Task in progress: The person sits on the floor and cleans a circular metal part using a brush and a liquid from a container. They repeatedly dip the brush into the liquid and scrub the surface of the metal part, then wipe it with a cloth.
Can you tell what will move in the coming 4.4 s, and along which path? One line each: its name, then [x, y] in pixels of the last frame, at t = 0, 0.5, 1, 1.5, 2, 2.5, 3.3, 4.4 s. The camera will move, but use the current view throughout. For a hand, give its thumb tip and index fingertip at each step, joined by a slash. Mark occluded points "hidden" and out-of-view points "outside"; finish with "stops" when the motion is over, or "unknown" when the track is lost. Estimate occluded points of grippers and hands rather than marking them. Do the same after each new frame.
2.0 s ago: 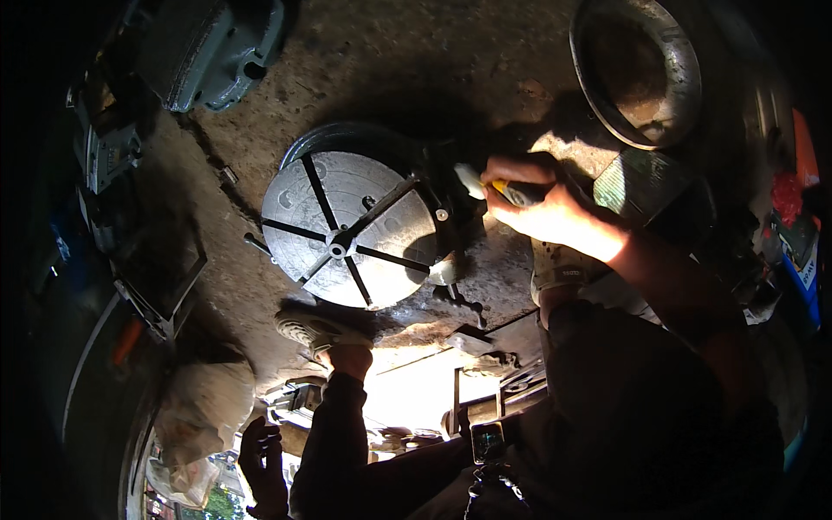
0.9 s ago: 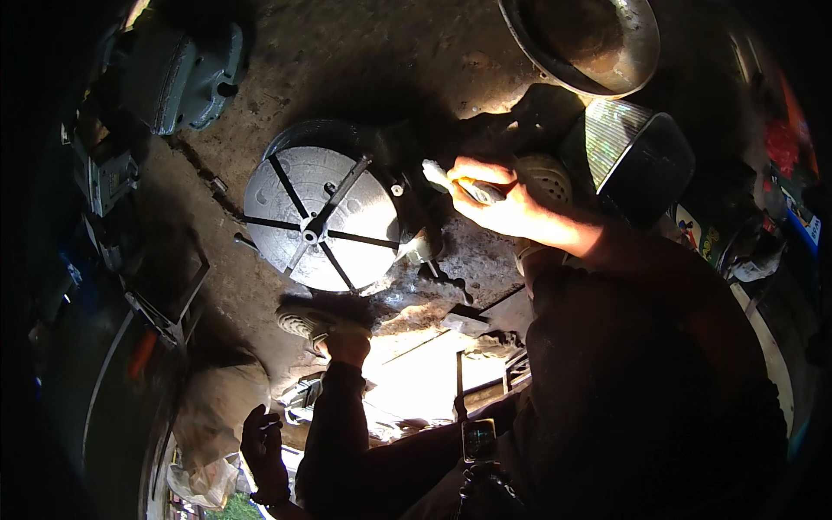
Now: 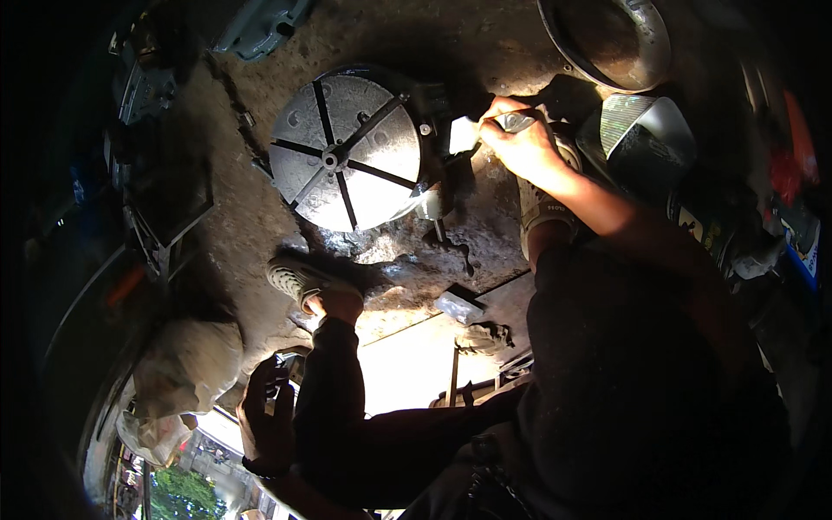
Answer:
yellow-handled paintbrush: [484, 129] [481, 136] [477, 134] [480, 165] [481, 165] [487, 150] [483, 158] [486, 149]
small round metal part: [276, 381] [286, 379] [320, 377] [317, 387] [311, 389] stops
left hand: [286, 386]/[274, 362] [299, 383]/[286, 359] [335, 383]/[320, 358] [332, 385]/[317, 362] [323, 389]/[307, 365] stops
right hand: [482, 133]/[486, 136] [471, 137]/[491, 142] [467, 135]/[487, 138] [482, 171]/[479, 160] [483, 180]/[479, 160] [490, 141]/[491, 143] [487, 164]/[492, 167] [488, 154]/[489, 150]

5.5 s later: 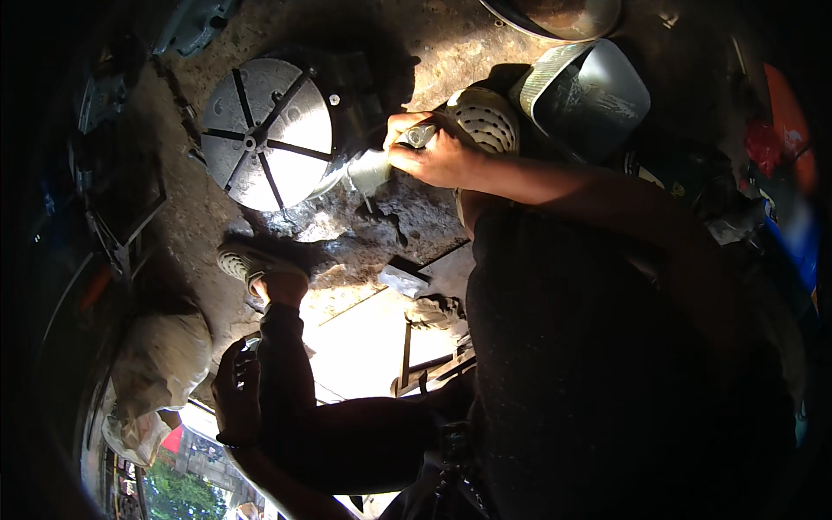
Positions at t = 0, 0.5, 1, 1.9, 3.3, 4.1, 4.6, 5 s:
yellow-handled paintbrush: [393, 149] [399, 130] [398, 115] [411, 99] [198, 342] [481, 415] [447, 424] [504, 458]
left hand: [254, 362]/[244, 340] [253, 359]/[244, 338] [252, 360]/[243, 340] [251, 360]/[242, 339] [449, 456]/[455, 447] [402, 382]/[385, 362] [392, 387]/[370, 369] [389, 385]/[381, 370]
right hand: [398, 155]/[403, 154] [397, 131]/[403, 130] [395, 112]/[399, 114] [405, 96]/[408, 96] [179, 494]/[134, 275] [663, 431]/[593, 382] [615, 445]/[531, 401] [706, 443]/[629, 414]

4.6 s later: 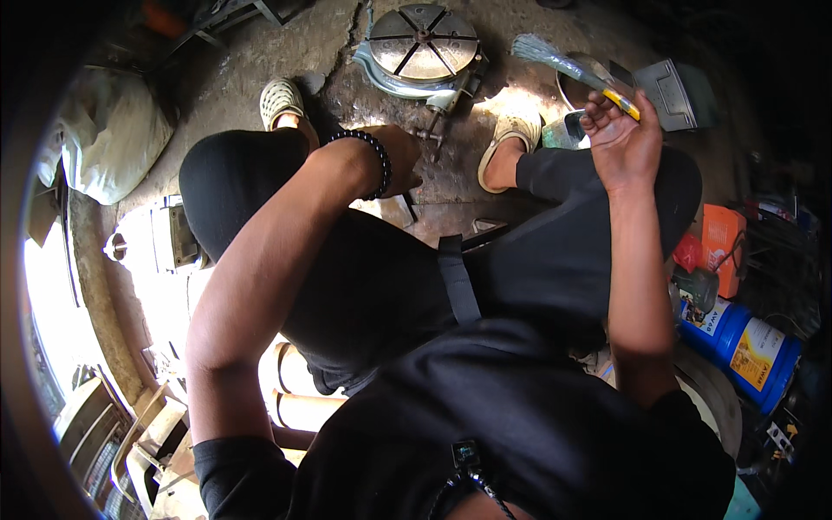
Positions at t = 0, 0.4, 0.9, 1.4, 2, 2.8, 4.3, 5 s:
yellow-handled paintbrush: [580, 74] [610, 72] [732, 112] [655, 126] [586, 145] stops
left hand: [419, 181]/[399, 167] [421, 174]/[412, 170] [431, 170]/[420, 163] [427, 158]/[416, 149] [417, 162]/[404, 154] [365, 146]/[363, 141] [429, 129]/[438, 116] [476, 94]/[473, 89]
right hand: [640, 95]/[606, 86] [671, 110]/[637, 92] [757, 157]/[742, 137] [620, 162]/[611, 170] [611, 192]/[606, 199] [658, 41]/[643, 29] [593, 26]/[594, 33] [682, 340]/[680, 337]

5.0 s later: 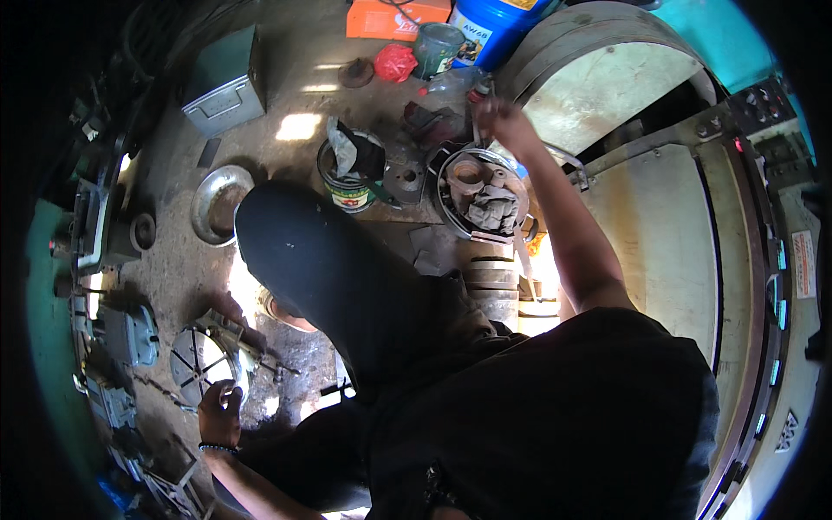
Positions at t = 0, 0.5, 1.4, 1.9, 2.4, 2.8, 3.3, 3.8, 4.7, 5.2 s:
white and dark cleaning rag: [350, 149] [350, 149] [192, 142] [274, 379] [283, 369] [261, 362] [248, 363] [252, 400] [270, 354] [261, 367]
small round metal part: [226, 394] [245, 413] hidden hidden hidden hidden hidden hidden hidden hidden
left hand: [237, 391]/[234, 385] [254, 413]/[242, 403] [238, 466]/[224, 460] [249, 390]/[266, 387] [261, 380]/[272, 371] [251, 379]/[259, 369] [249, 378]/[252, 371] [261, 409]/[262, 406] [254, 357]/[251, 352] [252, 367]/[256, 360]
right hand: [472, 121]/[471, 119] [415, 170]/[427, 157] [199, 96]/[194, 81] [251, 381]/[260, 384] [258, 367]/[261, 369] [244, 345]/[249, 351] [235, 346]/[236, 351] [245, 387]/[242, 388] [246, 347]/[253, 347] [248, 361]/[252, 368]

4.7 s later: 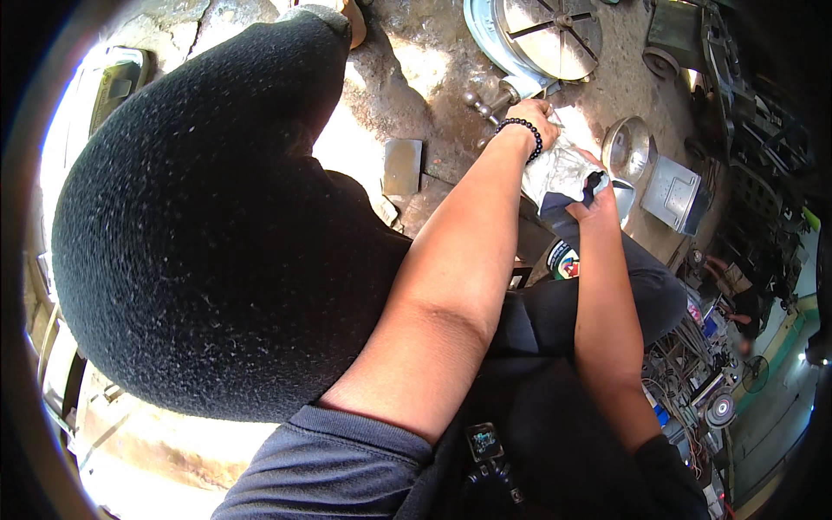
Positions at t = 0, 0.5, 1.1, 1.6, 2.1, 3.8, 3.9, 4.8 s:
white and dark cleaning rag: [564, 178] [538, 130] [537, 122] [544, 100] [533, 88] [557, 176] [556, 175] [538, 94]
left hand: [555, 131]/[550, 120] [529, 99]/[522, 102] [529, 91]/[530, 85] [530, 82]/[527, 76] [517, 79]/[520, 74] [544, 156]/[549, 140] [543, 158]/[548, 143] [529, 78]/[517, 80]
right hand: [580, 146]/[563, 140] [541, 105]/[532, 102] [532, 84]/[527, 87] [547, 86]/[536, 82] [529, 78]/[520, 70] [569, 144]/[551, 141] [568, 143]/[550, 140] [538, 86]/[532, 82]

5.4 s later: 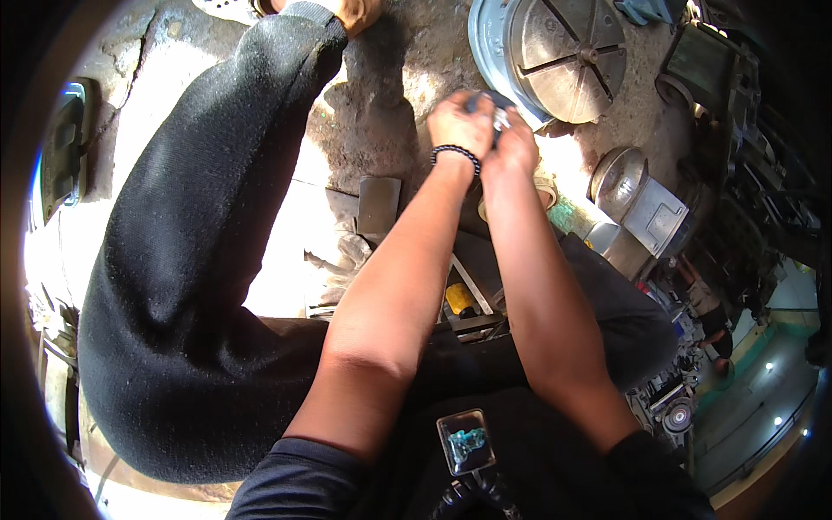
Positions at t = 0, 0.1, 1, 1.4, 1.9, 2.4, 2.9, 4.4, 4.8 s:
white and dark cleaning rag: [499, 121] [523, 139] [504, 123] [556, 129] [548, 116] [504, 98] [702, 229] [645, 318] [593, 314]
small round metal part: [478, 104] [508, 118] [482, 107] [537, 119] [522, 105] [474, 83] hidden [554, 256] [592, 282]
left hand: [485, 96]/[472, 95] [513, 116]/[496, 111] [479, 105]/[473, 100] [536, 125]/[529, 110] [523, 108]/[516, 98] [470, 88]/[460, 84] [568, 287]/[560, 254] [561, 271]/[562, 240] [583, 296]/[585, 277]
right hand: [510, 107]/[504, 101] [529, 123]/[519, 115] [505, 104]/[496, 101] [554, 122]/[539, 112] [542, 108]/[527, 100] [499, 80]/[486, 78] [733, 235]/[729, 213] [671, 327]/[679, 310] [609, 312]/[621, 284]

